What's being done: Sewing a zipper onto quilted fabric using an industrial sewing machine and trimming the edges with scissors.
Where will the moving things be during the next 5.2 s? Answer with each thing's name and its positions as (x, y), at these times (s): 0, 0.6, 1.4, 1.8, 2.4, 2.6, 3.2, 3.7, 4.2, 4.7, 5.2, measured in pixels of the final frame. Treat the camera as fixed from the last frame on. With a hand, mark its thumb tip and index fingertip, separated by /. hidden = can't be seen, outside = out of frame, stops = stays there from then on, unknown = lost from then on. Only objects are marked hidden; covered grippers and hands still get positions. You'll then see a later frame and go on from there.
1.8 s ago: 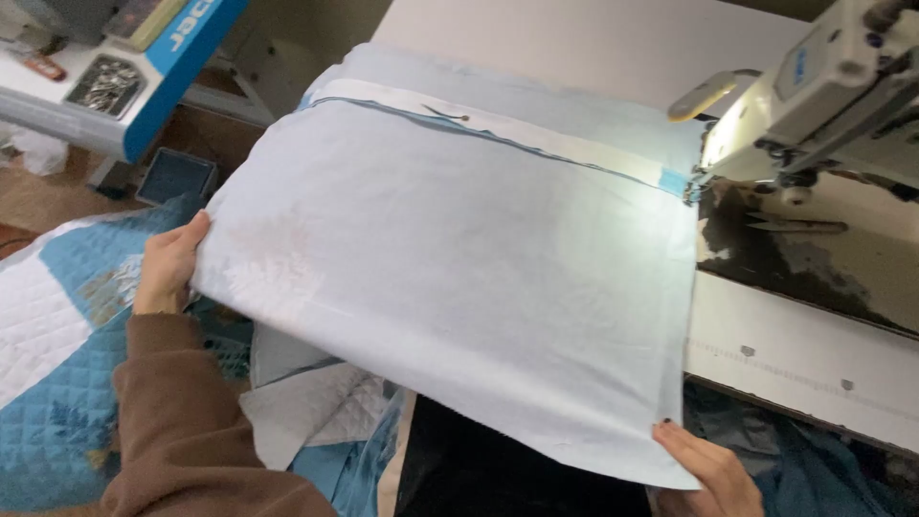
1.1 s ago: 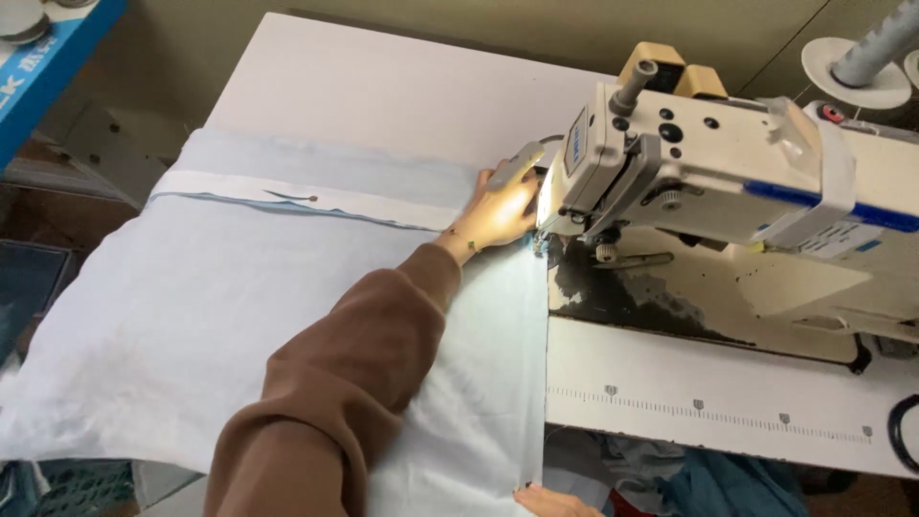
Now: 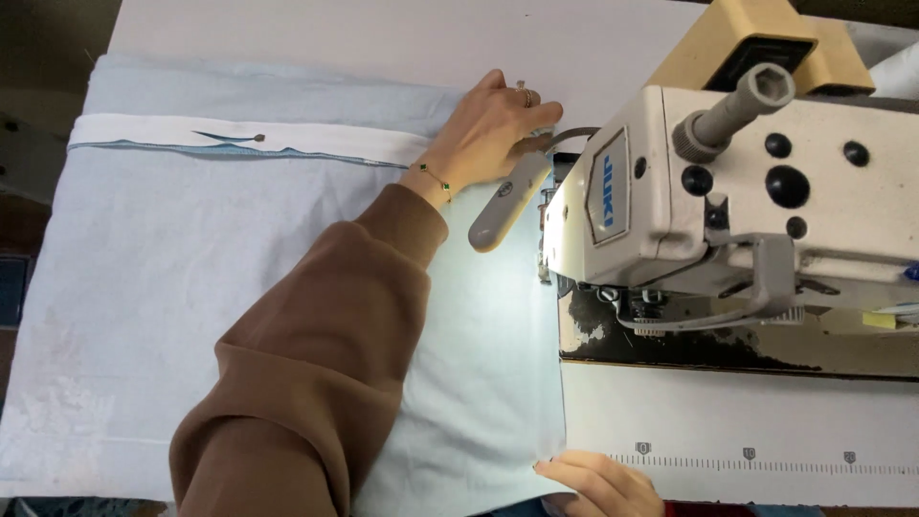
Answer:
light blue quilted zippered cover: (287, 266) (295, 187) (302, 225) (328, 220) (321, 218) (313, 225) (311, 227) (310, 223) (316, 219) (308, 179) (305, 153)
long white piping tape: hidden (575, 426) (563, 470) (559, 463) (571, 454) (571, 454) (571, 454) (571, 454) (568, 466) (566, 449) (577, 418)
small metal thread snips: (679, 275) (679, 275) (679, 275) (679, 275) (630, 310) (614, 322) (572, 348) (632, 333) (718, 331) stops
left hand: (539, 131)/(539, 130) (546, 30)/(540, 3) (530, 387)/(542, 388) (528, 374)/(552, 355) (508, 354)/(557, 373) (556, 386)/(563, 342) (554, 403)/(564, 340) (560, 406)/(564, 341) (532, 381)/(513, 388) (548, 223)/(543, 191) (531, 166)/(528, 155)
right hand: (566, 474)/(552, 489) (558, 372)/(557, 377) outside outside (661, 316)/(659, 287) (637, 331)/(623, 316) (568, 372)/(575, 361) (636, 350)/(645, 335) (558, 410)/(544, 388) (550, 379)/(536, 361) (559, 324)/(537, 303)

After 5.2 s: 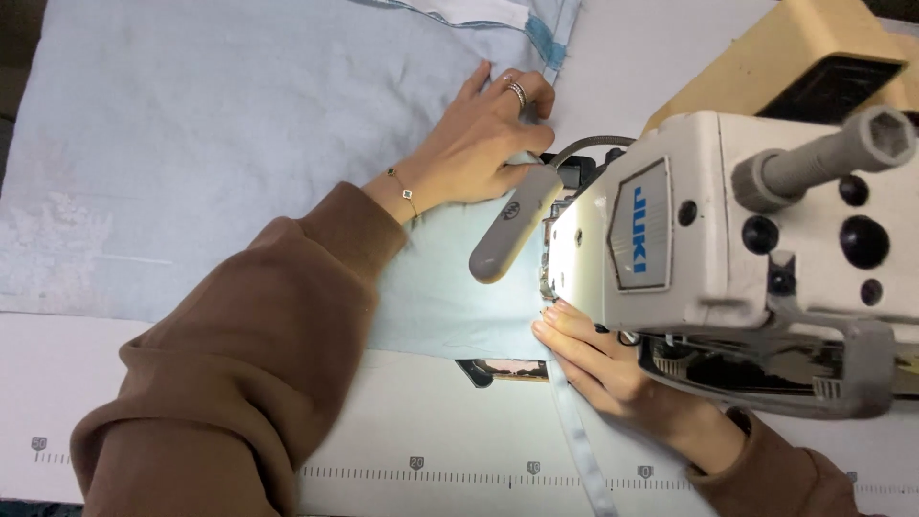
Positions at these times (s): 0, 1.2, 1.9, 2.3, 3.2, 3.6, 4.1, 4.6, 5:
light blue quilted zippered cover: (280, 151) (289, 152) (279, 170) (261, 434) (348, 397) (342, 393) (350, 400) (346, 407) (352, 389)
long white piping tape: (580, 445) (680, 460) (657, 512) (689, 492) outside outside outside outside (609, 510)
left hand: (533, 166)/(531, 154) (164, 304)/(269, 250) (129, 334)/(223, 280) outside (533, 352)/(506, 362) (548, 363)/(531, 364) (560, 409)/(550, 399) (516, 351)/(551, 324) (521, 343)/(543, 318)
right hand: (562, 344)/(540, 322) (662, 333)/(660, 334) (612, 400)/(628, 384) (668, 379)/(649, 343) (587, 428)/(579, 409) (556, 422)/(552, 415) (584, 362)/(568, 338) (571, 368)/(552, 337) (558, 361)/(551, 324)

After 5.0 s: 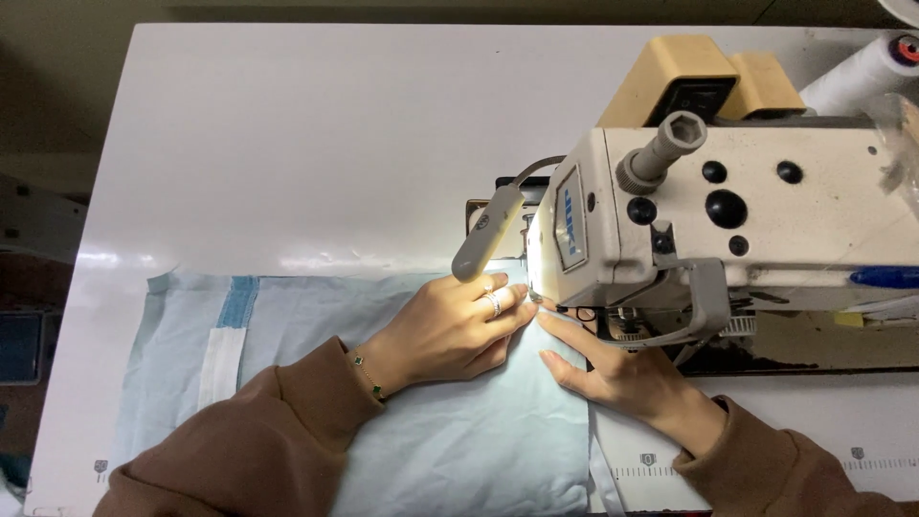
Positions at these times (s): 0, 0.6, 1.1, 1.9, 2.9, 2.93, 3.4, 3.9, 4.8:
light blue quilted zippered cover: (366, 388) (351, 458) (373, 505) (351, 499) outside outside outside outside outside
long white piping tape: (605, 481) (615, 504) outside (556, 435) outside outside outside outside hidden
left hand: (510, 335)/(528, 312) (508, 374)/(486, 385) outside outside/(249, 500) outside outside outside outside (257, 357)/(201, 300)
right hand: (548, 351)/(538, 318) (625, 482)/(617, 471) outside outside outside outside outside outside outside

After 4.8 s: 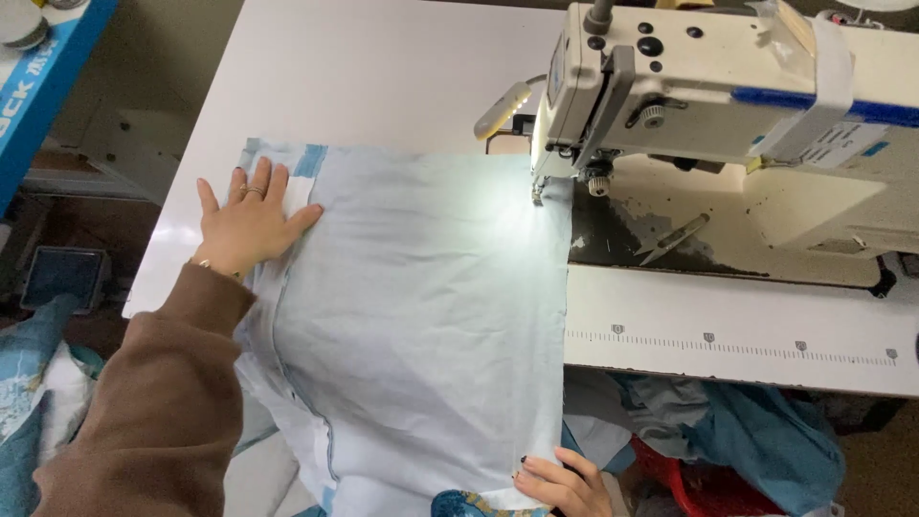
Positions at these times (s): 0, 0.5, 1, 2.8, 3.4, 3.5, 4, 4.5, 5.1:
light blue quilted zippered cover: (409, 330) (397, 312) (412, 227) (379, 248) (390, 261) stops
long white piping tape: hidden hidden hidden hidden (562, 423) (561, 422) (536, 429) (529, 474) (547, 503)
left hand: (317, 205)/(279, 167) (536, 167)/(535, 152) (548, 96)/(523, 97) (486, 487)/(475, 506) (510, 451)/(513, 439) (514, 460)/(516, 441) (514, 453)/(516, 444) (510, 464)/(518, 446) (521, 460)/(487, 455)

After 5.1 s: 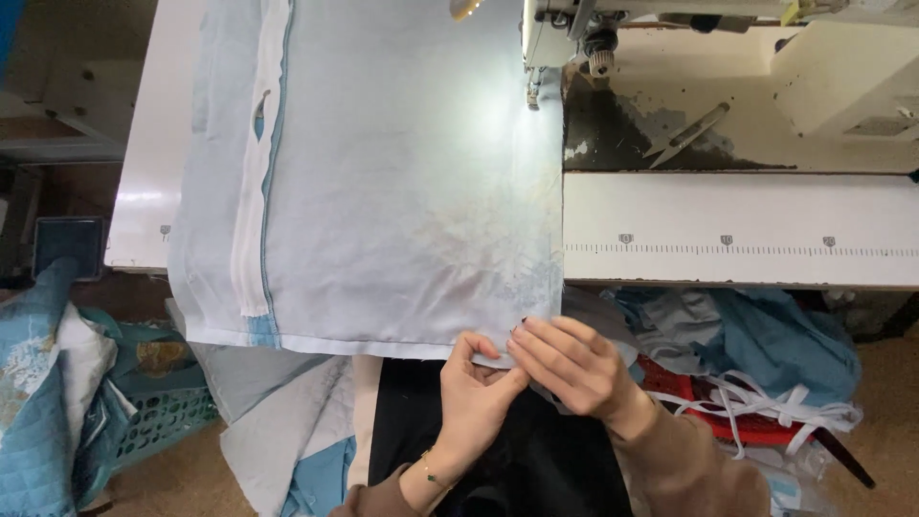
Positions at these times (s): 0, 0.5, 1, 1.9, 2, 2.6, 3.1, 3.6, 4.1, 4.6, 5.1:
light blue quilted zippered cover: (373, 165) (363, 136) (363, 98) (357, 31) (353, 27) outside outside outside (339, 13) (316, 45) (314, 223)
long white piping tape: (553, 398) (531, 379) (538, 298) (549, 171) (550, 178) (556, 206) (561, 171) (568, 178) (579, 186) (575, 188) (615, 197)
left hand: (527, 365)/(492, 363) (512, 56)/(522, 32) (531, 51)/(524, 36) outside outside (530, 48)/(534, 4) outside outside outside outside (384, 175)/(341, 154)
right hand: (524, 357)/(511, 343) (526, 351)/(513, 346) (528, 327)/(520, 314) (522, 117)/(518, 125) (524, 123)/(516, 125) (521, 162)/(520, 134) (526, 118)/(520, 79) (528, 118)/(522, 83) (563, 112)/(531, 88) (564, 115)/(540, 112) (531, 136)/(530, 116)

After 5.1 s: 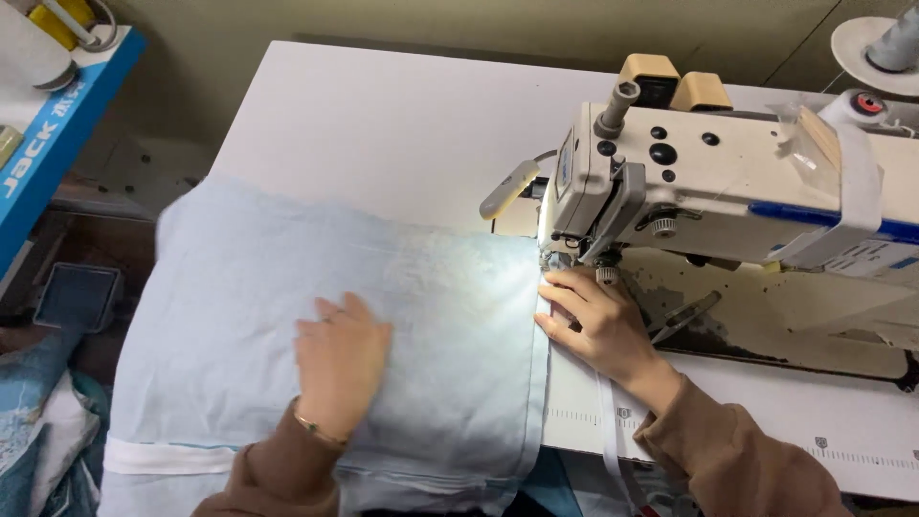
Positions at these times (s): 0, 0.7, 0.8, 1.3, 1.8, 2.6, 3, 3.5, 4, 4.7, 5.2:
light blue quilted zippered cover: (323, 359) (323, 298) (328, 297) (339, 307) (374, 332) (317, 427) (323, 432) (386, 448) (372, 490) outside (301, 505)
long white piping tape: (607, 424) (607, 424) (607, 424) (607, 424) (610, 374) (650, 460) (643, 446) (633, 437) (630, 483) outside outside
left hand: (397, 321)/(360, 295) (515, 271)/(529, 267) (515, 269)/(529, 265) (540, 246)/(545, 235) (543, 277)/(515, 277) (538, 473)/(623, 479) (546, 477)/(622, 468) (563, 462)/(629, 444) outside outside outside
right hand: (538, 311)/(538, 293) (540, 311)/(543, 290) (542, 305)/(544, 289) (662, 342)/(655, 332) outside outside/(555, 513) outside/(543, 516) outside outside/(721, 486) outside outside

